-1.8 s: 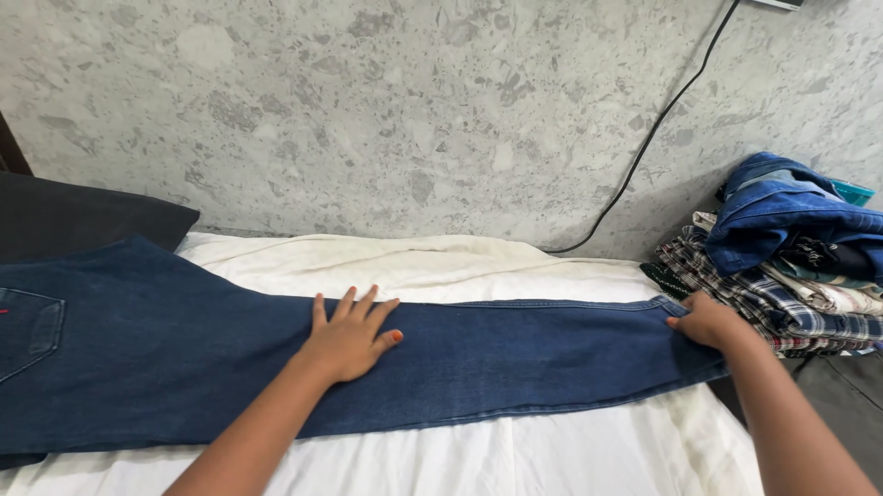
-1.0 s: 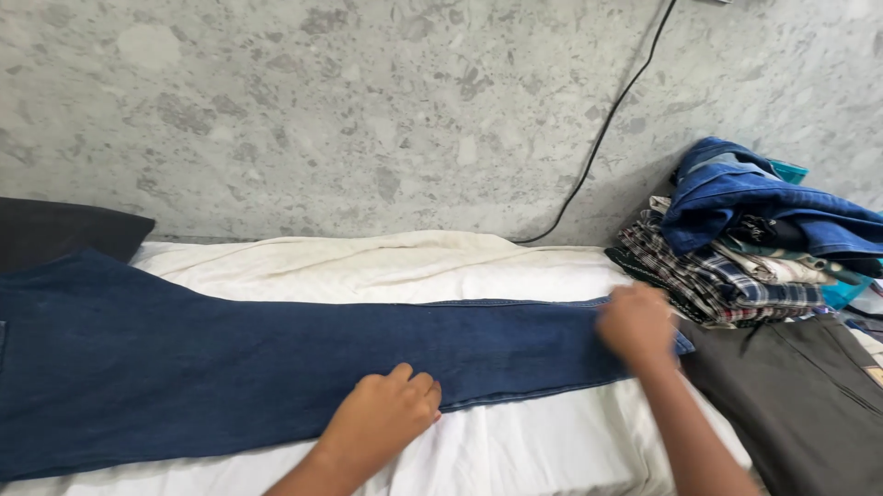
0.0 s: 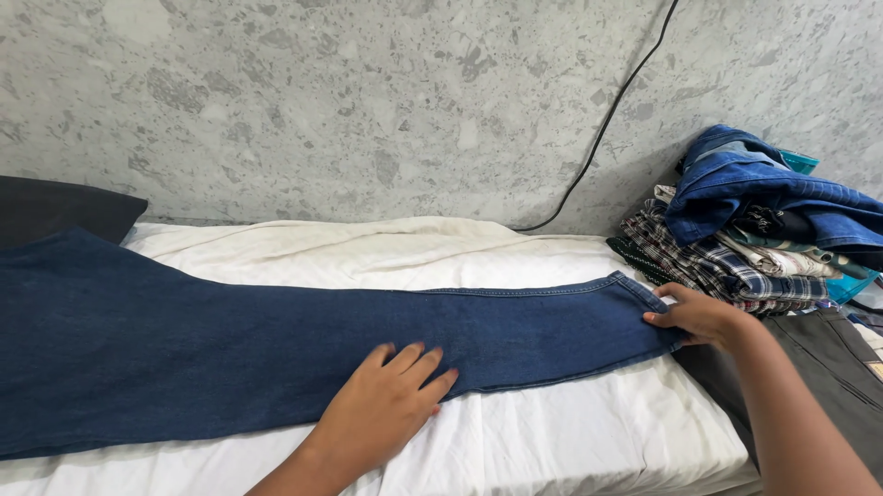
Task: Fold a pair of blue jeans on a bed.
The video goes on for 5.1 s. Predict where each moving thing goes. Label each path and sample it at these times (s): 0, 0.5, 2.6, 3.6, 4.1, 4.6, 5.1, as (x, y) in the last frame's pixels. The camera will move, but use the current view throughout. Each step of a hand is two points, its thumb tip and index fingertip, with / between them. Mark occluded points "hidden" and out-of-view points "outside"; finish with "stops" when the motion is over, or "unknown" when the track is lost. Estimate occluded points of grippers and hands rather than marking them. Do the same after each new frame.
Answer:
left hand: (433, 411)/(445, 375) (444, 421)/(455, 389) outside/(11, 236) (391, 325)/(378, 291) (474, 335)/(446, 288) (474, 328)/(444, 288) (474, 339)/(446, 286)
right hand: (644, 317)/(652, 296) (658, 305)/(660, 302) (536, 307)/(539, 286) (567, 309)/(578, 285) (470, 305)/(474, 301) (512, 254)/(512, 250) (472, 317)/(469, 290)

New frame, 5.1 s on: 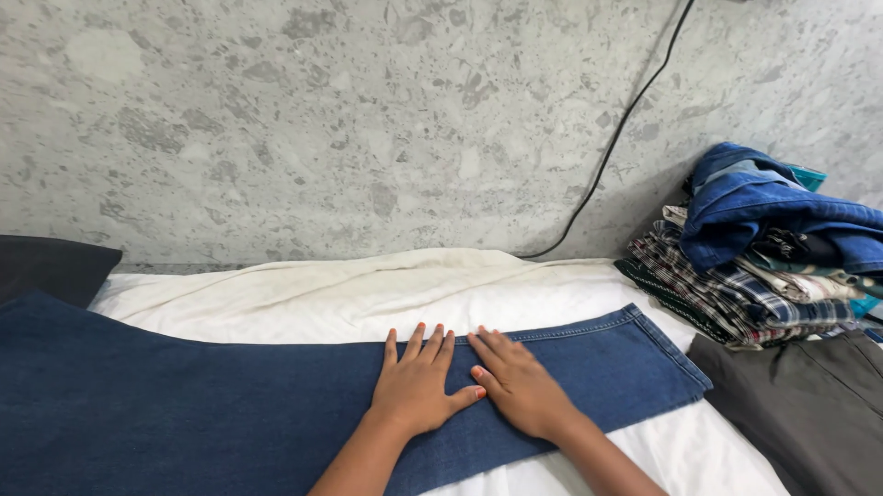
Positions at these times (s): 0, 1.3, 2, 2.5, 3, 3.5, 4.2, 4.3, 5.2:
left hand: (482, 394)/(447, 333) (393, 386)/(374, 348) (458, 383)/(434, 348) (388, 392)/(367, 358) (409, 384)/(381, 344) (417, 401)/(394, 359) (467, 402)/(442, 363) (452, 403)/(429, 364) (436, 412)/(417, 371)
right hand: (477, 368)/(473, 336) (534, 359)/(548, 326) (468, 375)/(493, 340) (570, 359)/(586, 331) (524, 370)/(543, 335) (561, 365)/(576, 334) (496, 384)/(507, 345) (520, 377)/(530, 341) (483, 395)/(499, 351)

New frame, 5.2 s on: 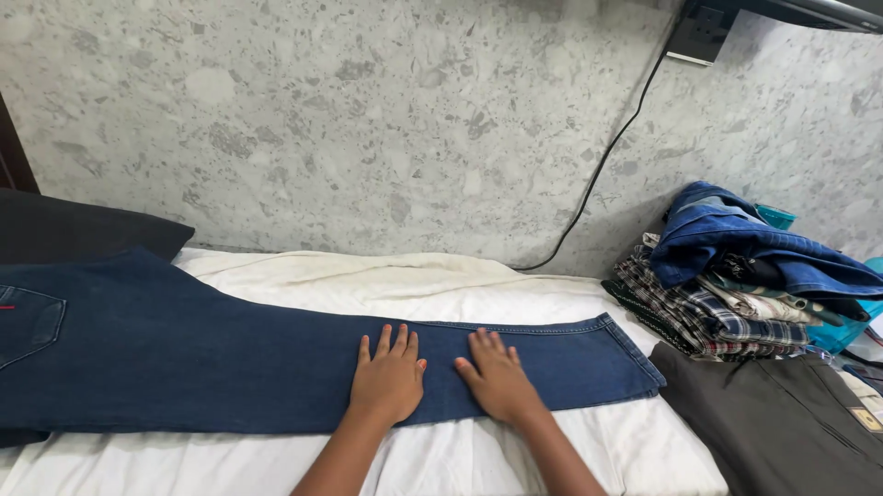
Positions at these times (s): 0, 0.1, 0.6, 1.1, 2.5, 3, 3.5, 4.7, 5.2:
left hand: (423, 363)/(411, 334) (420, 360)/(405, 332) (380, 352)/(366, 324) (377, 349)/(360, 322) (431, 352)/(409, 326) (394, 338)/(371, 316) (431, 359)/(417, 330) (418, 356)/(402, 330) (262, 329)/(241, 298)
right hand: (463, 360)/(481, 331) (455, 361)/(473, 333) (506, 351)/(527, 327) (547, 347)/(570, 329) (528, 339)/(550, 319) (563, 336)/(588, 316) (452, 352)/(463, 326) (564, 347)/(582, 327) (511, 327)/(536, 312)

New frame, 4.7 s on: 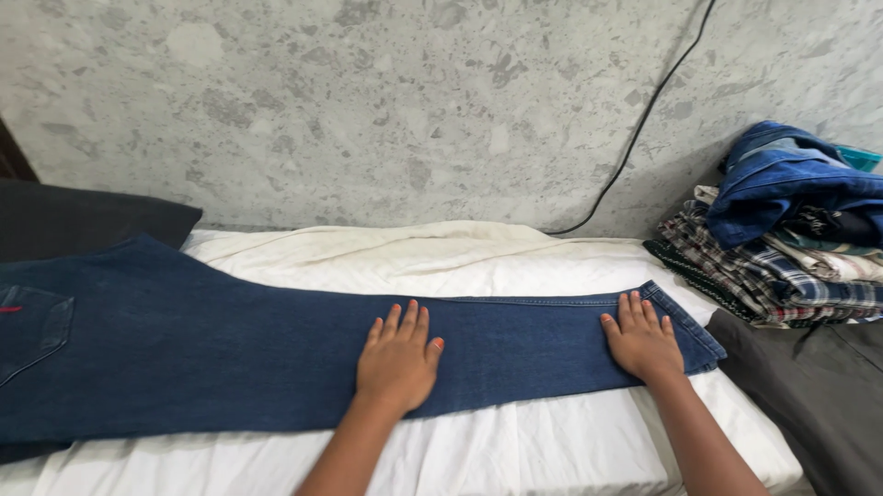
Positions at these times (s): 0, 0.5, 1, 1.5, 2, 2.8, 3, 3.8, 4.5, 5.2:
left hand: (439, 339)/(421, 309) (266, 317)/(242, 284) (119, 324)/(137, 292) (130, 324)/(128, 287) (125, 329)/(124, 291) (277, 332)/(265, 305) (275, 321)/(260, 281) (381, 343)/(361, 309) (367, 347)/(349, 312) (432, 342)/(412, 312)
right hand: (605, 318)/(625, 294) (544, 299)/(572, 280) (109, 319)/(140, 276) (215, 328)/(242, 293) (293, 321)/(316, 289) (356, 331)/(374, 298) (407, 329)/(421, 298) (438, 333)/(459, 299) (560, 327)/(567, 298) (464, 328)/(477, 300)

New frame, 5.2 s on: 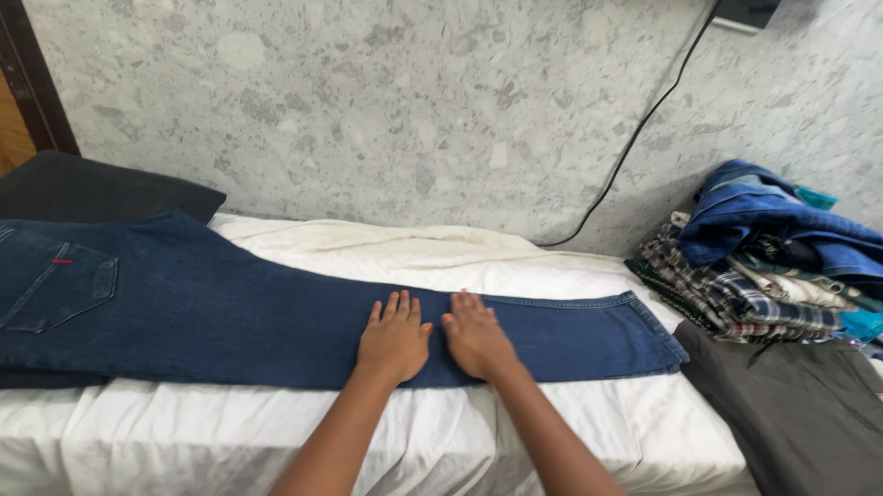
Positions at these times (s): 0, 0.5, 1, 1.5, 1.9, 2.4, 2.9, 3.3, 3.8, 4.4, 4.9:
left hand: (423, 324)/(408, 299) (374, 310)/(358, 287) (378, 307)/(355, 283) (397, 318)/(383, 292) (349, 321)/(337, 295) (355, 317)/(325, 291) (401, 325)/(388, 299) (355, 310)/(344, 286) (319, 303)/(307, 278) (432, 333)/(420, 305) (427, 330)/(415, 302)
right hand: (452, 317)/(465, 295) (525, 322)/(528, 299) (545, 319)/(570, 303) (456, 325)/(472, 301) (557, 335)/(568, 314) (553, 309)/(575, 294) (471, 318)/(482, 297) (510, 317)/(521, 297) (569, 320)/(585, 303) (476, 328)/(489, 300) (572, 322)/(590, 304)

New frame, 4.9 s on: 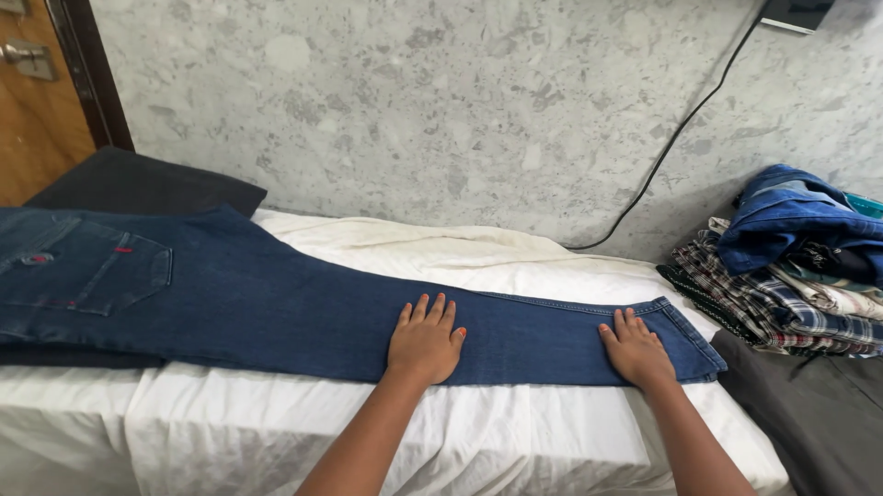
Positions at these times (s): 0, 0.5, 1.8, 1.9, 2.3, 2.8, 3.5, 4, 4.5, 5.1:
left hand: (460, 330)/(447, 303) (459, 334)/(446, 307) (415, 261)/(455, 286) (408, 256)/(448, 282) (416, 293)/(423, 289) (367, 297)/(367, 304) (349, 299)/(345, 291) (348, 297)/(334, 275) (339, 295)/(326, 272) (336, 302)/(320, 271)
right hand: (603, 326)/(620, 309) (665, 332)/(695, 307) (448, 267)/(457, 245) (432, 268)/(442, 255) (557, 327)/(560, 317) (529, 318)/(534, 320) (531, 382)/(539, 337) (521, 293)/(516, 280) (488, 288)/(484, 290) (448, 331)/(471, 293)

